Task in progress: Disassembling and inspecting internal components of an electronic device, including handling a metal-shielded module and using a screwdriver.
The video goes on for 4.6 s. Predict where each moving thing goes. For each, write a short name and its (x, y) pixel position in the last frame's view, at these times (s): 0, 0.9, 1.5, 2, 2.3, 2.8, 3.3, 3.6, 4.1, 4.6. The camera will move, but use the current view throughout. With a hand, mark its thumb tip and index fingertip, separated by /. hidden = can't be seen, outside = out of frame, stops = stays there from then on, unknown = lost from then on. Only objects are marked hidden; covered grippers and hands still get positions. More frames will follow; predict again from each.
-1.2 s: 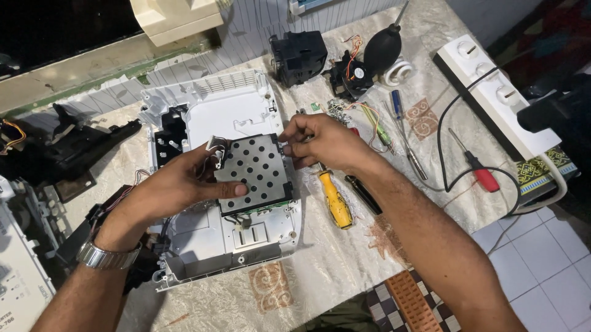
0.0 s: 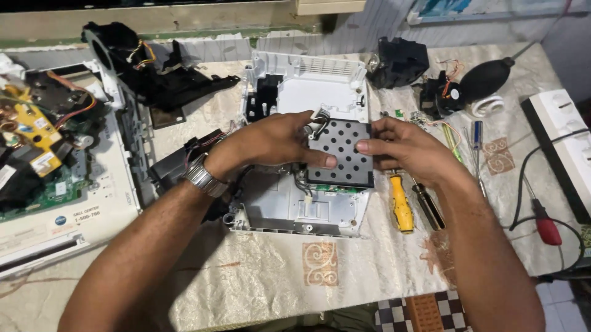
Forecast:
yellow-handled screwdriver: (400, 199) (400, 199) (400, 199) (400, 199) (400, 199) (400, 199) (400, 199) (404, 195) (539, 50) (500, 49)
left hand: (330, 166)/(318, 130) (298, 114)/(307, 108) (268, 174)/(274, 179) (269, 180)/(276, 192) (272, 184)/(286, 192) (293, 189)/(277, 188) (291, 194)/(282, 186) (295, 193)/(284, 186) (298, 187)/(288, 185) (305, 180)/(292, 182)
right hand: (359, 147)/(365, 135) (367, 145)/(374, 131) (370, 146)/(378, 137) (369, 145)/(381, 143) (373, 135)/(374, 145) (410, 121)/(412, 115) (396, 186)/(381, 176) (395, 171)/(387, 169) (478, 78)/(477, 78) (450, 87)/(453, 90)

